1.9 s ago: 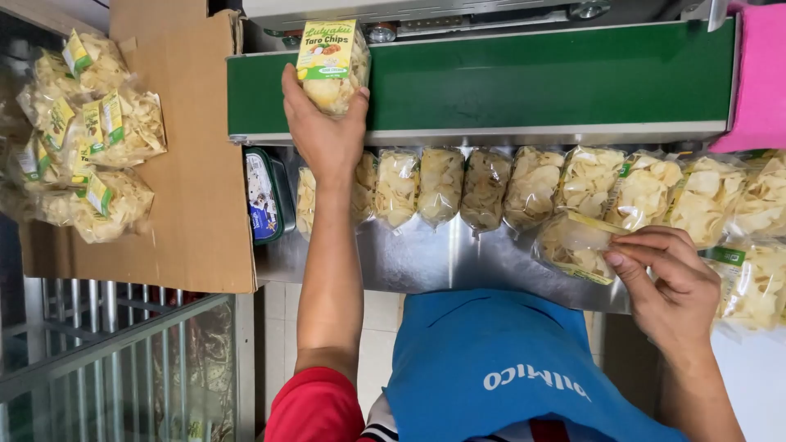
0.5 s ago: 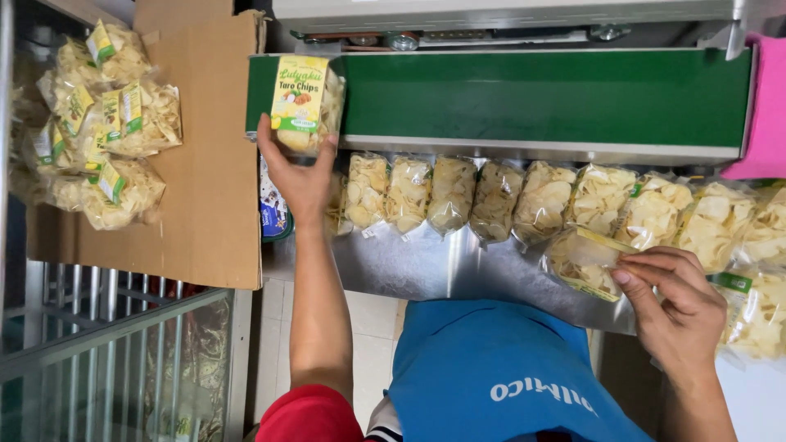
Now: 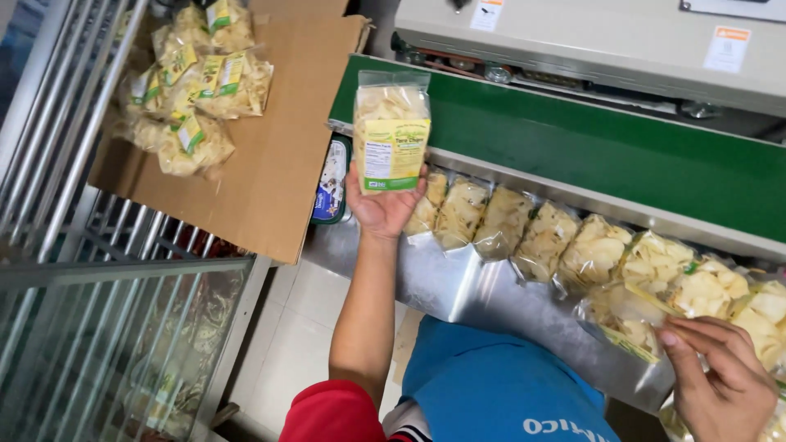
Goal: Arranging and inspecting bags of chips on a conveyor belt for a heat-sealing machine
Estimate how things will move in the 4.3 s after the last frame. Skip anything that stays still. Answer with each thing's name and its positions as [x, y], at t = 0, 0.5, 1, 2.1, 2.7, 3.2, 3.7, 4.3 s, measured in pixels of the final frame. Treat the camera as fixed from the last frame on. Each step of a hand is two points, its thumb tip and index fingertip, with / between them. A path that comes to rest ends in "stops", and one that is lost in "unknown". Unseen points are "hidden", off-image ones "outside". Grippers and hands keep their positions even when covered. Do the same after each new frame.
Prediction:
taro chips bag: [392, 135] [389, 152] [414, 181] [564, 267] [575, 266] [548, 251] [523, 234] [513, 221]
taro chips bag: [624, 320] [625, 320] [619, 318] [612, 370] stops
left hand: [352, 167]/[395, 139] [349, 172]/[406, 144] [362, 178]/[405, 149] [470, 271]/[524, 204] [482, 279]/[530, 207] [469, 234]/[523, 223] [450, 220]/[500, 222] [454, 219]/[495, 224]
right hand: [664, 326]/[670, 323] [661, 325]/[667, 326] [648, 330]/[655, 323] [609, 292]/[611, 283] [626, 285]/[624, 282] [605, 265]/[594, 278] [583, 242]/[600, 207] [582, 200]/[571, 200]

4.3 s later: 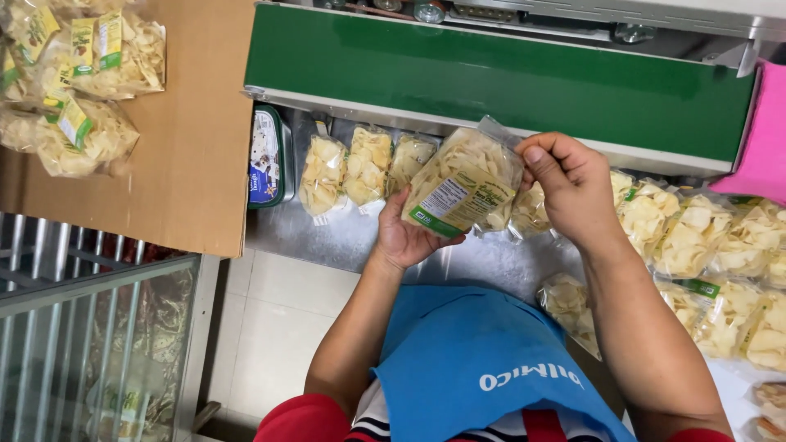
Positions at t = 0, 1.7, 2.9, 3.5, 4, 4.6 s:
taro chips bag: [464, 182] [137, 129] stops
taro chips bag: [567, 307] [572, 301] [623, 210] [631, 191] [633, 119] [624, 105]
left hand: [403, 185]/[446, 184] [161, 140]/[138, 131] [607, 240]/[580, 154] [724, 132]/[704, 146] [718, 68]/[681, 56] [724, 45]/[682, 42]
right hand: [530, 148]/[519, 149] [572, 330]/[600, 285] [644, 232]/[643, 227] [701, 157]/[700, 156] [715, 70]/[699, 84] [705, 48]/[691, 63]

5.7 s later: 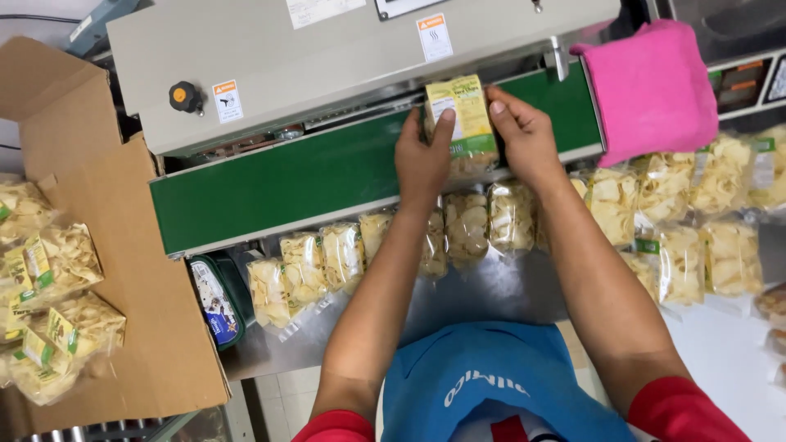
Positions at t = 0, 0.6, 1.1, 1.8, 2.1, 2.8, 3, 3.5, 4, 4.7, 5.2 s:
taro chips bag: [462, 125] [379, 128] [379, 128] [379, 128] [379, 128] [379, 128] [379, 128] [379, 128] [318, 154] [296, 165] [283, 172]
taro chips bag: [639, 275] [651, 306] [630, 310] [640, 374] [577, 378] [524, 379] [507, 373] [538, 329] [585, 293] [579, 298] [578, 297]
left hand: [456, 115]/[421, 108] [432, 303]/[425, 271] [541, 329]/[534, 297] [575, 352]/[557, 272] [552, 358]/[509, 267] [522, 330]/[519, 324] [518, 325]/[520, 320] [400, 209]/[311, 191] [358, 188]/[282, 186] [332, 193]/[256, 194] [316, 199]/[241, 201]
right hand: [495, 104]/[490, 91] [632, 290]/[654, 280] [596, 337]/[626, 300] [616, 332]/[600, 264] [589, 296]/[582, 285] [540, 316]/[533, 311] [538, 316]/[532, 303] [568, 279]/[564, 278] [600, 257]/[599, 255] [594, 262]/[590, 261] [593, 263]/[591, 262]

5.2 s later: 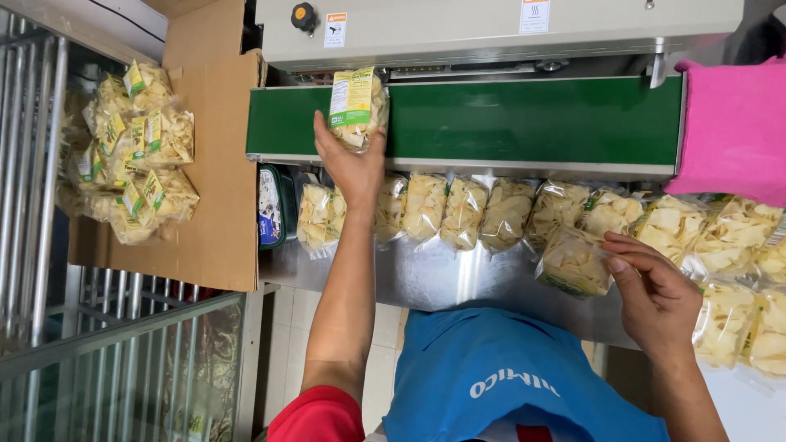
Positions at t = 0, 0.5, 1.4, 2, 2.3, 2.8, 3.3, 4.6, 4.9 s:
taro chips bag: [357, 108] [344, 111] [319, 112] [184, 129] stops
taro chips bag: [575, 260] [556, 263] [556, 236] [590, 75] [590, 33] [582, 5] [549, 24] [451, 143] [451, 143]
taro chips bag: [314, 215] [314, 215] [314, 215] [314, 215] [314, 215] [314, 215] [314, 215] [313, 220] [333, 271]
left hand: [377, 131]/[317, 113] [366, 131]/[305, 116] [337, 135]/[278, 122] [548, 162]/[527, 116] [548, 141]/[524, 100] [547, 136]/[526, 103] [537, 141]/[520, 111] [304, 255]/[302, 253] [322, 260]/[323, 265]
right hand: [612, 263]/[610, 262] [610, 262]/[608, 262] [634, 222]/[632, 223] [619, 87]/[616, 98] [610, 68]/[609, 79] [611, 62]/[609, 65] [588, 82]/[580, 81] [567, 259]/[566, 248] [494, 279]/[485, 263]

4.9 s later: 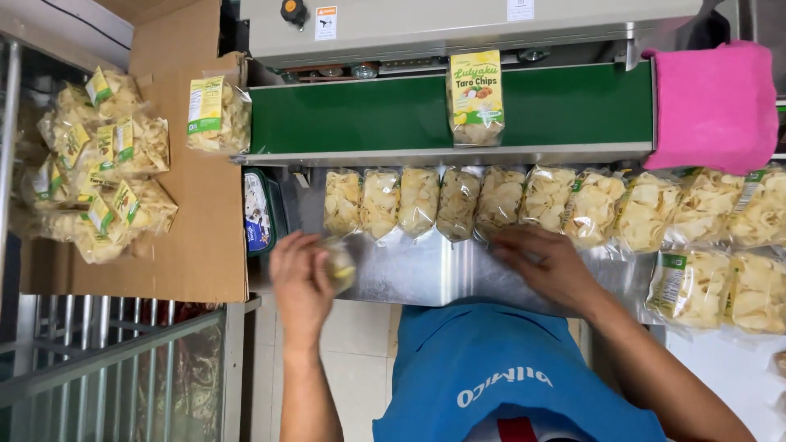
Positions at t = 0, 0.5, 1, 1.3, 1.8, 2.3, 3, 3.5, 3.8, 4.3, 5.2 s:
taro chips bag: [475, 97] [475, 97] [444, 98] [433, 96] [414, 97] [396, 97] [371, 100] [353, 104] [344, 105] [258, 114] [258, 114]
taro chips bag: [334, 264] [520, 255] [610, 257] [619, 248] [621, 245] [620, 246] [617, 243] [613, 231] [610, 229] [593, 171] [565, 59]
left hand: [323, 251]/[324, 258] [515, 233]/[492, 196] [474, 126]/[406, 99] [454, 125]/[392, 98] [437, 125]/[373, 98] [420, 123]/[354, 98] [395, 125]/[331, 102] [378, 127]/[314, 105] [371, 128]/[307, 108] [380, 126]/[309, 110] [537, 117]/[511, 81]
right hand: [498, 255]/[489, 241] [530, 255]/[528, 243] [648, 242]/[647, 240] [656, 236]/[655, 235] [654, 235]/[653, 234] [655, 237]/[654, 236] [652, 233]/[653, 231] [650, 224]/[649, 221] [654, 212]/[653, 209] [642, 135]/[632, 151] [577, 50]/[581, 66]

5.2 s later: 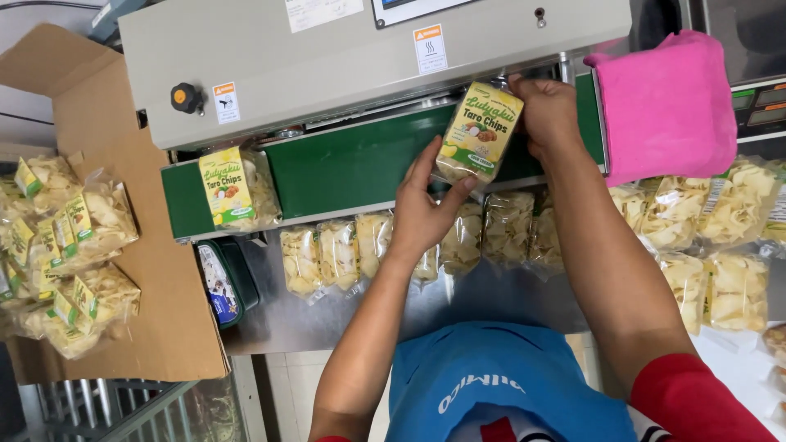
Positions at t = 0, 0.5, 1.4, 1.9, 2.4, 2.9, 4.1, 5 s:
taro chips bag: [480, 133] [475, 124] [437, 168] [387, 211] [387, 211] [387, 211] [360, 179] [328, 184]
taro chips bag: [301, 258] [301, 258] [301, 258] [301, 258] [289, 289] [425, 337] [570, 305] [568, 305]
left hand: [469, 180]/[437, 137] [484, 179]/[444, 147] [472, 199]/[415, 157] [317, 294]/[267, 278] [271, 320]/[256, 314] [430, 346]/[430, 346] [399, 190]/[320, 170] [366, 192]/[286, 177]
right hand: [510, 75]/[516, 95] [523, 80]/[513, 87] [498, 128]/[488, 119] [551, 252]/[546, 241] [487, 292]/[479, 280] [435, 366]/[423, 349] [599, 310]/[604, 303] [597, 309]/[600, 304]

